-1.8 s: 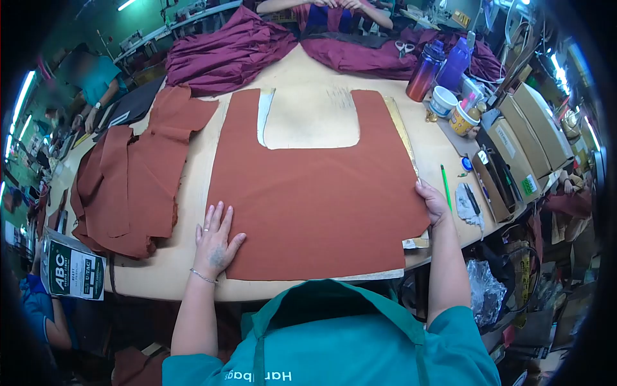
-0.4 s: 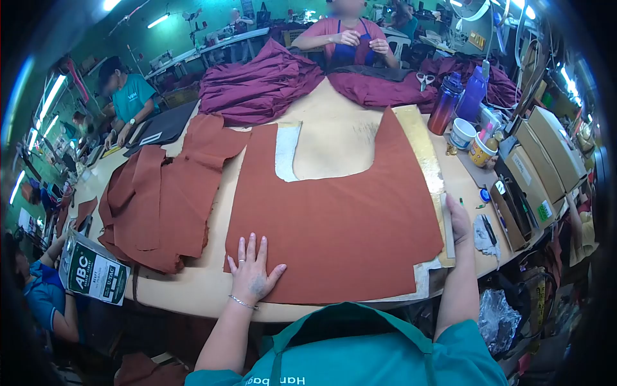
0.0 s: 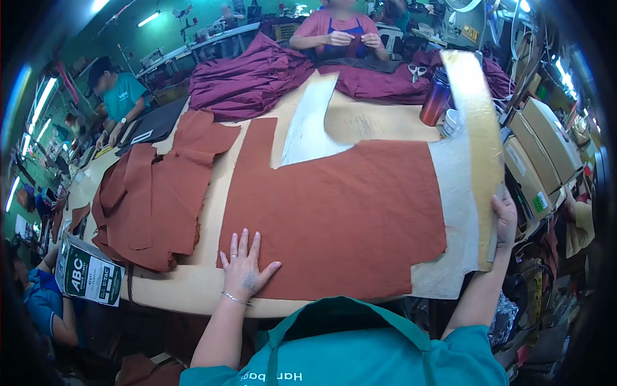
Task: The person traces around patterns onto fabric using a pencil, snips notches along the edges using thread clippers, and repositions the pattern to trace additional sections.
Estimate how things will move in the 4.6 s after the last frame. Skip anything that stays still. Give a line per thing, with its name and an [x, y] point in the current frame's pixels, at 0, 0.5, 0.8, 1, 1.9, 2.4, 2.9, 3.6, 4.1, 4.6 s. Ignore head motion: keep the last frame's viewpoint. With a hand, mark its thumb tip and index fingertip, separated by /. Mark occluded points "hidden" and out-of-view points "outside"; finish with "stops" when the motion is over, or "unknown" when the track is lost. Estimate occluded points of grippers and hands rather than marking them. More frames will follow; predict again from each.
grey U-shaped pattern template with yellow tape: [453, 193] [458, 175] [471, 154] [475, 161] [501, 194] [519, 196] [397, 209] [325, 231] stops
rust-brown U-shaped fabric panel: [333, 220] [333, 229] [325, 226] [324, 231] [324, 175] stops
left hand: [279, 265]/[255, 234] [337, 251]/[331, 218] [368, 257]/[364, 227] [387, 196]/[381, 174] [407, 236]/[395, 206] [408, 223]/[397, 194] [259, 193]/[283, 181] [234, 229]/[229, 220] [248, 234]/[226, 218] [243, 240]/[229, 225]
right hand: [494, 194]/[490, 177] [517, 201]/[522, 187] [511, 201]/[516, 191] [505, 207]/[511, 196] [541, 261]/[552, 250] unknown

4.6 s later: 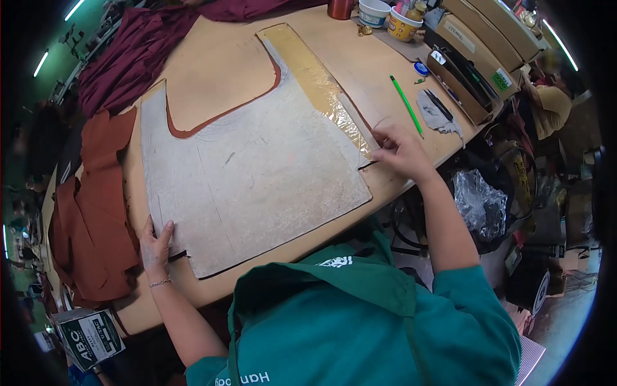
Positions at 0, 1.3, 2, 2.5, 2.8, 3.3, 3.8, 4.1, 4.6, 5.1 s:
black thread clippers: [439, 104] [439, 104] [436, 100] [420, 154] [411, 161] [389, 141] [385, 141] [393, 136] [437, 101] [437, 106]
left hand: [171, 223]/[156, 213] [176, 224]/[152, 213] [178, 225]/[153, 210] [344, 137]/[342, 118] [378, 129]/[374, 125] [376, 121]/[371, 121] [376, 120]/[370, 119] [361, 97]/[363, 99] [181, 332]/[184, 337] [146, 298]/[144, 290]
right hand: [373, 153]/[375, 132] [373, 156]/[389, 157] [438, 108]/[443, 104] [423, 165]/[423, 159] [414, 173]/[416, 168] [392, 151]/[396, 152] [389, 151]/[393, 151] [398, 143]/[401, 141] [438, 104]/[446, 99] [361, 123]/[367, 114]

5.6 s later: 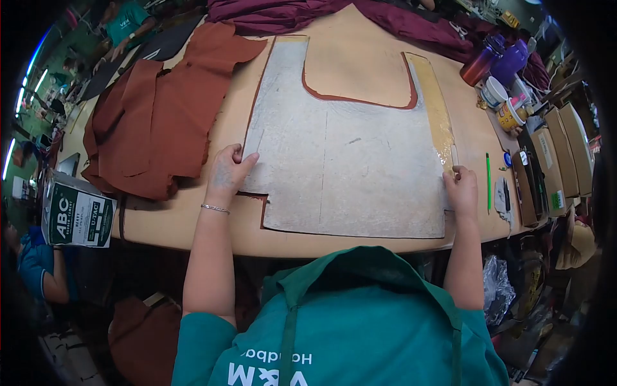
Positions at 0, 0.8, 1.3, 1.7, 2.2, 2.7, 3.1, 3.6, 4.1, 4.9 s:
left hand: [255, 157]/[238, 148] [267, 165]/[245, 141] [261, 165]/[242, 143] [317, 244]/[316, 219] [315, 243]/[322, 225] [320, 243]/[323, 223] [322, 242]/[324, 226] [244, 190]/[238, 176] [241, 171]/[235, 164] [257, 173]/[243, 155]
right hand: [446, 175]/[455, 170] [454, 168]/[462, 166] [452, 169]/[461, 165] [435, 271]/[434, 272] [418, 232]/[419, 234] [414, 243]/[418, 243] [443, 289]/[445, 283] [452, 179]/[458, 175] [451, 178]/[459, 171] [452, 177]/[456, 170]

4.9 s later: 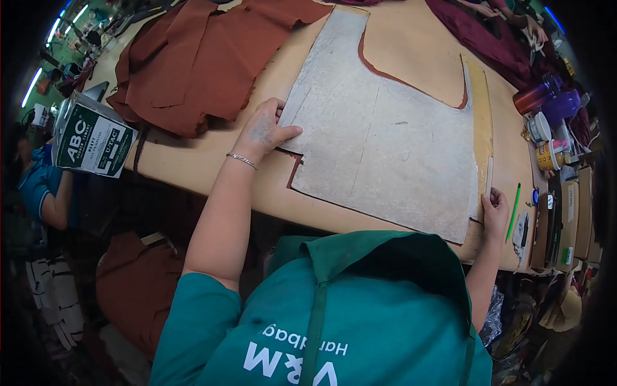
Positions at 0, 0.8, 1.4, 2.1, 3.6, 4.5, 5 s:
grey U-shaped pattern template with yellow tape: [397, 147] [387, 150] [385, 150] [390, 146] stops
green pencil: [513, 212] [513, 212] [513, 212] [513, 212] [513, 212] [517, 199] [516, 167]
left hand: [297, 131]/[286, 110] [288, 128]/[284, 102] [288, 129]/[281, 104] [289, 134]/[285, 99] [270, 140]/[268, 126] [271, 132]/[269, 120] [272, 129]/[269, 103]
right hand: [484, 194]/[488, 188] [477, 197]/[485, 188] [478, 199]/[486, 190] [478, 199]/[486, 190] [481, 201]/[487, 190] [503, 204]/[512, 203] [513, 172]/[503, 172]

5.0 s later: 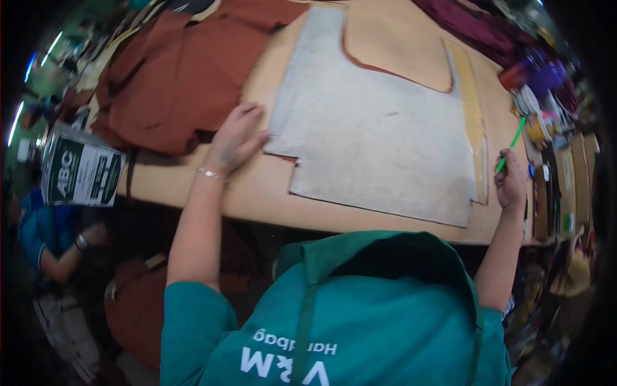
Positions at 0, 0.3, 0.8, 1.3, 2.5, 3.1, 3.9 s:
green pencil: [511, 145] [350, 125] [314, 137] [315, 135] [334, 115] [327, 109] [478, 132]
left hand: [267, 135]/[260, 109] [268, 140]/[259, 109] [267, 146]/[260, 109] [266, 146]/[262, 109] [288, 174]/[272, 128] [297, 185]/[278, 140] [303, 186]/[279, 139]
right hand: [509, 150]/[500, 151] [303, 141]/[311, 133] [269, 150]/[277, 146] [270, 149]/[277, 147] [300, 145]/[309, 141] [296, 148]/[304, 144] [452, 118]/[456, 126]

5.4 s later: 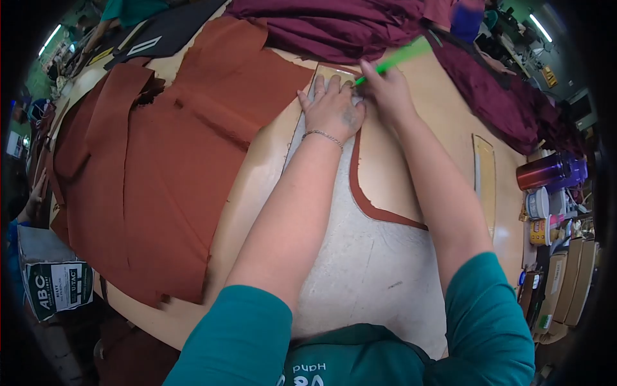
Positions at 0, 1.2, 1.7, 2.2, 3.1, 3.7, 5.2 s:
green pencil: [390, 62] [348, 38] [349, 41] [339, 48] [383, 54] [401, 74] [414, 217]
right hand: [363, 64]/[364, 72] [340, 33]/[337, 35] [329, 43]/[333, 46] [330, 47]/[334, 50] [368, 56]/[370, 64] [367, 84]/[372, 84] [371, 214]/[377, 209]

